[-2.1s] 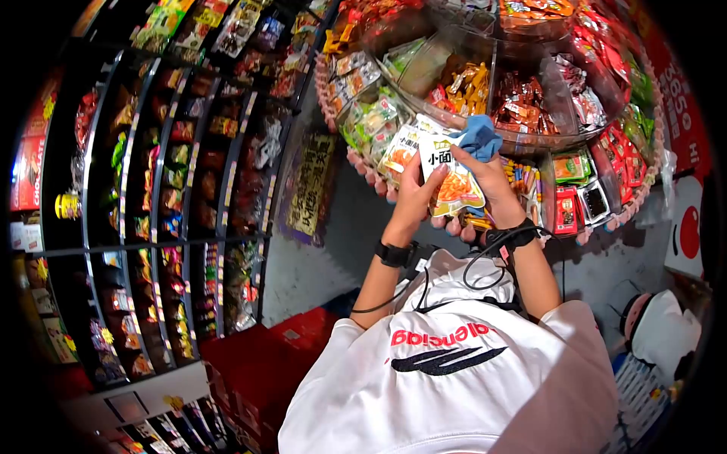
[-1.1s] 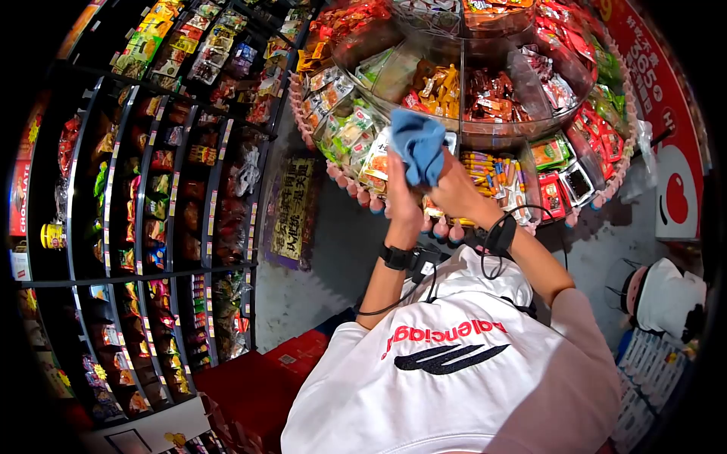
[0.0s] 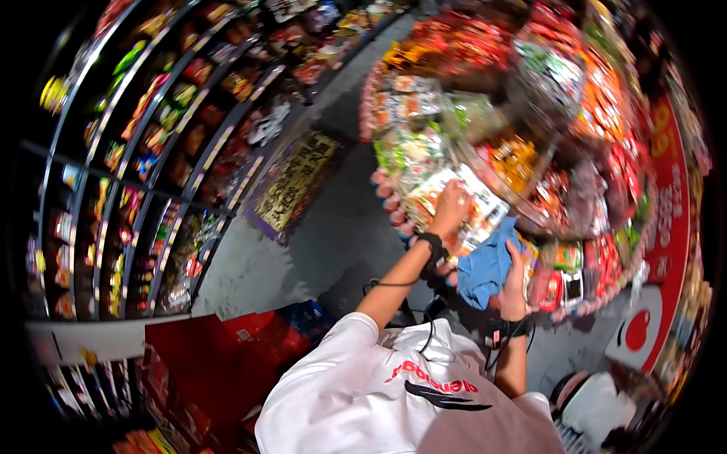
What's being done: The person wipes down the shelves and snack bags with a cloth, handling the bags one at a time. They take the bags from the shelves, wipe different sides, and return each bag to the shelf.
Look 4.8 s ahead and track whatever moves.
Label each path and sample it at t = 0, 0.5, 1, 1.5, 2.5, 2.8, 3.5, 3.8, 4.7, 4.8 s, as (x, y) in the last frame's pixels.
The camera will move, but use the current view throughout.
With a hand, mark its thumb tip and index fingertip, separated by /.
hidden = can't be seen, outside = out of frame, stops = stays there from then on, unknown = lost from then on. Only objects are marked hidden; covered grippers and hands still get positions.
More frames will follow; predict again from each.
blue cleaning cloth: (488, 267) (335, 227) (256, 188) (200, 121) (138, 125) (130, 143) (134, 137) (129, 158) (154, 121) (156, 116)
small white and orange snack packet: (468, 207) (413, 210) hidden hidden hidden hidden hidden hidden hidden hidden
left hand: (472, 196)/(465, 190) (294, 238)/(300, 252) (237, 239)/(246, 244) (188, 192)/(192, 192) (125, 160)/(122, 159) (126, 159)/(124, 160) (116, 168)/(111, 171) (103, 168)/(100, 176) (115, 155)/(109, 161) (129, 139)/(121, 140)
right hand: (510, 238)/(500, 230) (341, 205)/(331, 207) (250, 176)/(244, 181) (200, 110)/(197, 114) (139, 133)/(137, 131) (127, 156)/(128, 151) (135, 145)/(135, 142) (131, 167)/(132, 164) (158, 122)/(152, 124) (160, 118)/(154, 119)

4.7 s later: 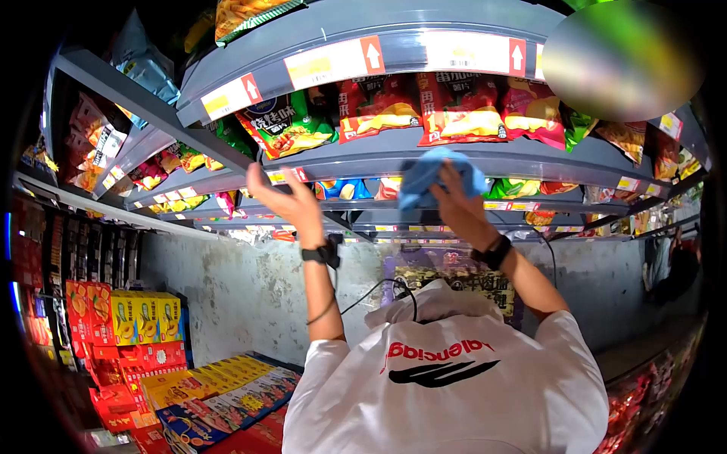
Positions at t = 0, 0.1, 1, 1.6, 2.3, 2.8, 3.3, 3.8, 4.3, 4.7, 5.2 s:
blue cleaning cloth: (441, 178) (456, 176) (483, 166) (610, 179) (633, 85) (285, 42) (215, 83) (254, 66) (280, 55) (245, 61) (279, 49)
left hand: (286, 164)/(257, 160) (357, 182)/(332, 162) (480, 188)/(459, 156) (606, 196)/(621, 180) (601, 129)/(617, 108) (232, 46)/(231, 41) (194, 68)/(197, 68) (228, 40)/(225, 49) (243, 37)/(237, 43) (184, 54)/(181, 64) (245, 37)/(245, 30)
right hand: (445, 196)/(432, 184) (457, 194)/(446, 178) (475, 195)/(468, 174) (593, 186)/(607, 170) (591, 93)/(629, 75) (273, 53)/(279, 22) (222, 85)/(215, 60) (264, 70)/(247, 42) (280, 65)/(283, 30) (233, 90)/(231, 51) (274, 70)/(277, 28)

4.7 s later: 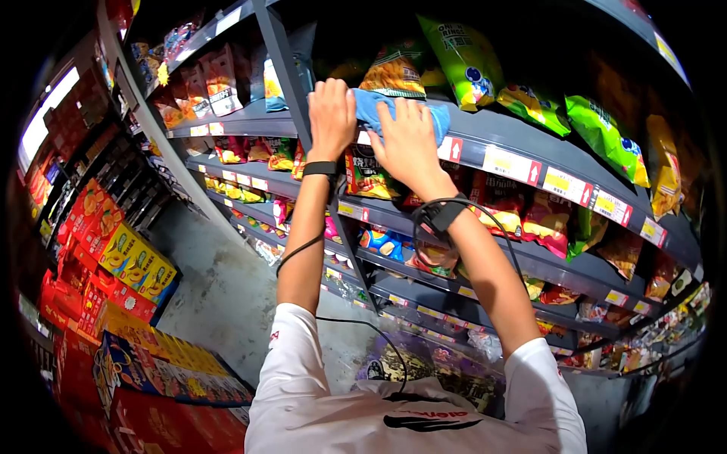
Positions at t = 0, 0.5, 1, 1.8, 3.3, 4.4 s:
blue cleaning cloth: (386, 117) (411, 122) (530, 149) (642, 210) (519, 143) (426, 125)
left hand: (352, 88)/(345, 92) (394, 104)/(394, 99) (519, 123)/(512, 125) (644, 186)/(637, 188) (517, 143)/(502, 134) (401, 96)/(397, 97)
right hand: (374, 129)/(385, 107) (404, 132)/(417, 110) (532, 162)/(547, 140) (642, 219)/(653, 200) (553, 151)/(563, 143) (420, 132)/(436, 117)

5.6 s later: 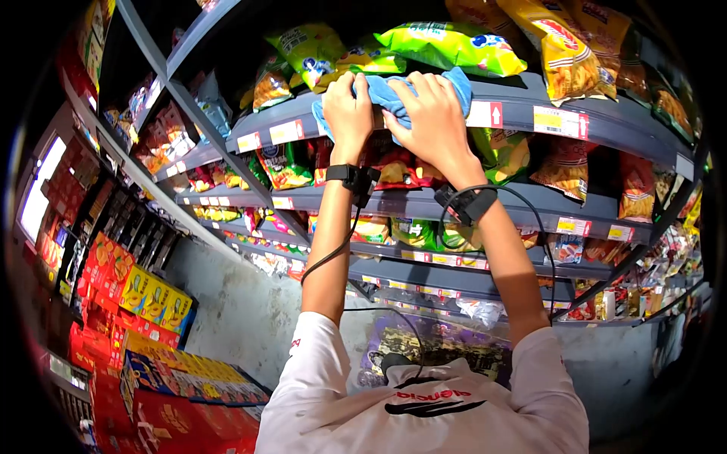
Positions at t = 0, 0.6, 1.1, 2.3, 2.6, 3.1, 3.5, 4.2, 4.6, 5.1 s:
blue cleaning cloth: (389, 99) (478, 120) (589, 200) (536, 232) (455, 284) (485, 265) (476, 286) (484, 268) (516, 280) (482, 287)
green onion rings bag: (452, 49) (465, 51) (464, 129) (457, 254) (420, 244) (442, 273) (429, 266) (423, 257) (456, 265) (441, 245)
left hand: (361, 73)/(357, 84) (431, 55)/(447, 21) (400, 110)/(439, 83) (438, 268)/(417, 220) (409, 265)/(411, 231) (425, 297)/(424, 249) (413, 296)/(425, 262) (433, 291)/(406, 245) (425, 294)/(421, 232) (444, 285)/(405, 237)
right hand: (391, 108)/(396, 81) (510, 136)/(504, 110) (587, 186)/(577, 168) (515, 251)/(502, 244) (450, 282)/(453, 247) (458, 294)/(463, 267) (462, 307)/(468, 283) (445, 302)/(459, 276) (477, 294)/(477, 274) (451, 306)/(463, 277)

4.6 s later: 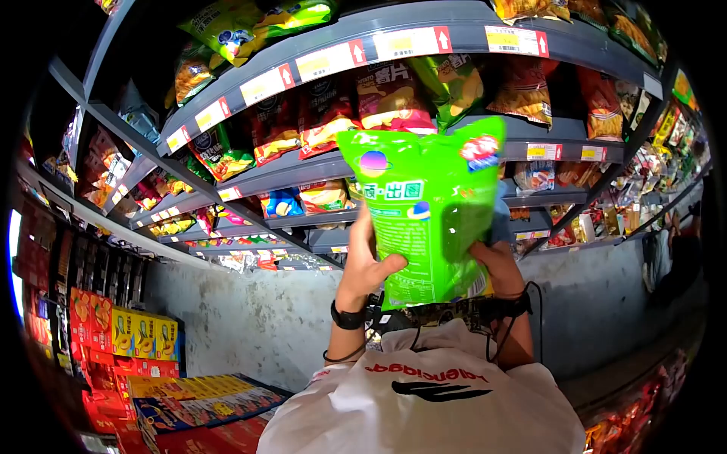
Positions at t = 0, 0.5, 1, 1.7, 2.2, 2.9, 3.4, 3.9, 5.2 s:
blue cleaning cloth: (500, 216) (468, 231) (455, 245) (454, 223) (490, 216) (486, 215) (467, 219) (446, 193) (202, 190)
green onion rings bag: (429, 213) (407, 195) (399, 187) outside outside outside stops
green onion rings bag: (224, 28) (224, 28) (224, 28) (224, 28) (224, 28) (224, 28) (225, 28) (157, 110) (231, 228)
left hand: (406, 254)/(382, 184) (422, 237)/(366, 195) (403, 239)/(369, 165) outside outside outside (236, 27)/(233, 40) (188, 140)/(166, 136) (217, 276)/(219, 219)
right hand: (461, 240)/(455, 218) (438, 260)/(443, 224) (430, 259)/(424, 232) (458, 222)/(453, 199) (511, 195)/(498, 185) (508, 190)/(489, 184) (487, 192)/(471, 186) (483, 184)/(455, 173) (204, 233)/(202, 211)

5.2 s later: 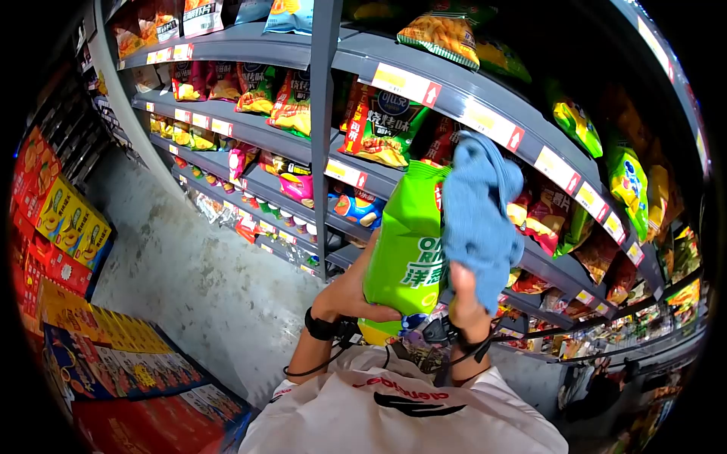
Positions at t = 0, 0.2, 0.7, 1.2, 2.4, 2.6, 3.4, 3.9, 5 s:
blue cleaning cloth: (482, 216) (408, 267) (432, 267) (442, 255) (472, 268) (463, 288) (468, 293) (524, 274) (477, 250)
green onion rings bag: (409, 250) (322, 193) (389, 207) (362, 228) (420, 206) (454, 96) (521, 70) (509, 72) (509, 72)
red tomato chips bag: (502, 194) (502, 194) (502, 194) (502, 194) (502, 194) (502, 194) (502, 194) (502, 194) (451, 211)
left hand: (396, 316)/(391, 225) (356, 289)/(351, 229) (391, 283)/(324, 205) (369, 286)/(348, 241) (445, 270)/(392, 192) (480, 163)/(434, 76) (521, 88)/(530, 64) (483, 196)/(480, 191) (456, 238)/(448, 191)
right hand: (430, 260)/(433, 224) (390, 291)/(390, 253) (380, 288)/(392, 233) (405, 258)/(400, 246) (447, 276)/(457, 244) (459, 266)/(457, 251) (479, 272)/(467, 260) (537, 264)/(532, 259) (475, 236)/(461, 225)

